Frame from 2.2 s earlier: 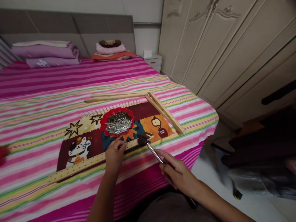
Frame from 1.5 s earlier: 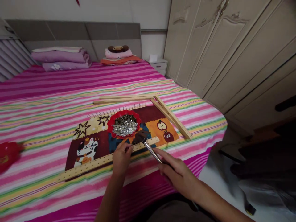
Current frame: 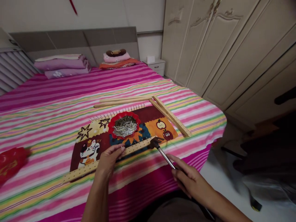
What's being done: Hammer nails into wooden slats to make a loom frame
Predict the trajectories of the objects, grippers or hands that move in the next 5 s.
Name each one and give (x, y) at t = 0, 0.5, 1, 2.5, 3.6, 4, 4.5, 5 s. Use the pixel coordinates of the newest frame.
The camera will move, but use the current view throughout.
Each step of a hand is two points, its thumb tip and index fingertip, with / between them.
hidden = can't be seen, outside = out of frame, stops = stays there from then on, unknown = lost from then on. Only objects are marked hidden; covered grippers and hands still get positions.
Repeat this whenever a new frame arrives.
claw hammer with steel shaft: (172, 165) (170, 166) hidden (169, 160) (169, 165) (168, 165) (168, 166) hidden
steel nail: hidden hidden hidden (120, 129) (120, 143) (120, 148) (121, 148) (124, 148)
left hand: (125, 147)/(123, 145) (127, 144)/(126, 143) (128, 147)/(128, 147) (119, 133)/(121, 134) (115, 154)/(114, 157) (118, 148)/(117, 150) (118, 147)/(117, 150) (123, 149)/(123, 149)

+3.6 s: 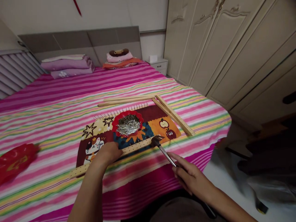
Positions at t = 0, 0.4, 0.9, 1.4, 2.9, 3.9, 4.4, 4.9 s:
claw hammer with steel shaft: (173, 163) (172, 163) (172, 164) hidden (191, 153) (187, 154) (186, 159) (184, 159)
wooden slat with drilled holes: (117, 154) (117, 154) (117, 154) (117, 154) (132, 146) (135, 144) stops
steel nail: (124, 141) (124, 146) (125, 146) (128, 146) hidden hidden hidden hidden
steel nail: hidden hidden hidden hidden hidden (125, 127) (119, 144) (121, 152)
left hand: (120, 151)/(119, 154) (122, 146)/(122, 147) (122, 145)/(121, 147) (127, 147)/(127, 147) (140, 146)/(140, 141) (124, 127)/(124, 128) (117, 144)/(116, 148) (122, 152)/(119, 156)

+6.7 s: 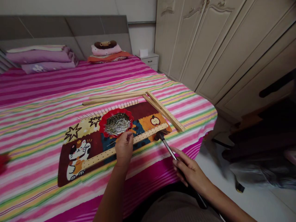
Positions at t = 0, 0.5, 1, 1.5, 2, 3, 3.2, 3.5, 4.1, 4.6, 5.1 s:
claw hammer with steel shaft: (174, 157) (165, 152) (153, 149) (165, 151) (167, 153) (168, 155) (167, 156) (165, 156) (150, 152) (166, 152) (166, 154)
steel nail: hidden hidden hidden (113, 141) (109, 140) (128, 137) (129, 137) (132, 138) (130, 139) hidden hidden
left hand: (132, 135)/(132, 134) (135, 136)/(134, 135) (134, 137)/(135, 138) (112, 141)/(112, 140) (110, 141)/(109, 142) (130, 136)/(128, 136) (130, 137)/(128, 136) (131, 138)/(131, 138) (131, 139)/(131, 141) (118, 131)/(119, 129) (116, 129)/(117, 130)
right hand: (173, 159)/(169, 147) (164, 154)/(158, 143) (151, 149)/(144, 138) (163, 151)/(158, 140) (166, 156)/(161, 143) (167, 156)/(162, 144) (166, 157)/(161, 145) (164, 158)/(158, 146) (148, 152)/(141, 141) (166, 154)/(160, 143) (165, 155)/(160, 144)

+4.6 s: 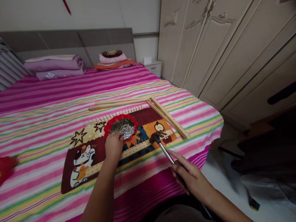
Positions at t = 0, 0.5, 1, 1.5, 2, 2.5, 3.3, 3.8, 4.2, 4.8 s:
claw hammer with steel shaft: (172, 161) (172, 163) (172, 166) (171, 167) (172, 167) (170, 167) (168, 166) (169, 166) (169, 168) (170, 170)
steel nail: hidden (121, 134) (120, 140) (124, 150) (130, 145) (131, 147) hidden hidden hidden hidden
steel nail: hidden hidden hidden hidden hidden hidden hidden hidden (111, 137) (124, 145)
left hand: (122, 137)/(123, 135) (120, 135)/(121, 136) (121, 141)/(119, 137) (127, 151)/(123, 149) (131, 145)/(129, 146) (131, 148)/(131, 149) (119, 142)/(120, 141) (117, 136)/(113, 139) (110, 136)/(111, 137) (125, 145)/(123, 145)
right hand: (171, 163)/(165, 151) (171, 165)/(165, 152) (171, 167)/(165, 154) (170, 169)/(165, 155) (171, 169)/(165, 155) (168, 169)/(161, 155) (168, 168)/(160, 154) (167, 169)/(161, 156) (166, 171)/(161, 158) (166, 172)/(161, 158)

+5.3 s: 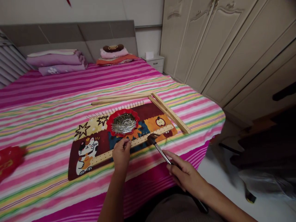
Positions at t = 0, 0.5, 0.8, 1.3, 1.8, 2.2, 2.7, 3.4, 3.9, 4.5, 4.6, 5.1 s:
claw hammer with steel shaft: (168, 162) (149, 155) (160, 154) (170, 156) (171, 158) (170, 159) (169, 160) (146, 156) (169, 156) (169, 158) stops
steel nail: hidden hidden hidden hidden (117, 132) (123, 140) (127, 142) (126, 143) hidden hidden hidden hidden
steel nail: hidden hidden hidden hidden hidden hidden hidden hidden hidden (115, 131) (114, 133) (115, 143)
left hand: (129, 141)/(129, 141) (130, 142)/(130, 142) (128, 142)/(128, 140) (115, 129)/(116, 131) (118, 131)/(116, 132) (125, 140)/(121, 141) (127, 142)/(126, 142) (127, 144)/(127, 145) (116, 132)/(116, 133) (116, 130)/(115, 131) (115, 132)/(113, 133) (115, 145)/(113, 141)
right hand: (165, 163)/(160, 151) (147, 155)/(137, 143) (159, 156)/(152, 143) (170, 159)/(164, 147) (169, 160)/(163, 148) (168, 161)/(163, 149) (166, 163)/(161, 150) (145, 156)/(134, 144) (168, 158)/(162, 146) (168, 161)/(163, 148) stops

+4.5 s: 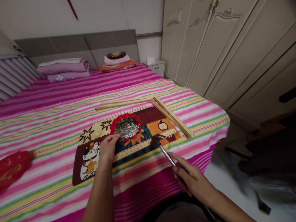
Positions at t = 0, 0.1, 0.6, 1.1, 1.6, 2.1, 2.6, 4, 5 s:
claw hammer with steel shaft: (173, 163) (173, 164) (172, 165) (171, 167) (169, 166) (146, 163) (172, 161) (171, 165) (171, 168)
steel nail: (119, 135) (118, 138) (118, 147) (124, 147) (127, 148) (126, 150) hidden hidden hidden
steel nail: hidden hidden hidden hidden hidden hidden hidden (118, 135) (121, 149)
left hand: (120, 134)/(119, 135) (118, 137)/(117, 137) (118, 150)/(116, 146) (125, 146)/(122, 145) (127, 148)/(126, 149) (127, 149)/(127, 151) (120, 139)/(121, 138) (120, 134)/(118, 134) (124, 148)/(120, 148)
right hand: (172, 166)/(166, 153) (171, 166)/(166, 153) (171, 168)/(166, 154) (170, 169)/(164, 156) (167, 168)/(161, 156) (144, 163)/(132, 151) (173, 165)/(166, 152) (170, 167)/(165, 155) (168, 169)/(163, 156)

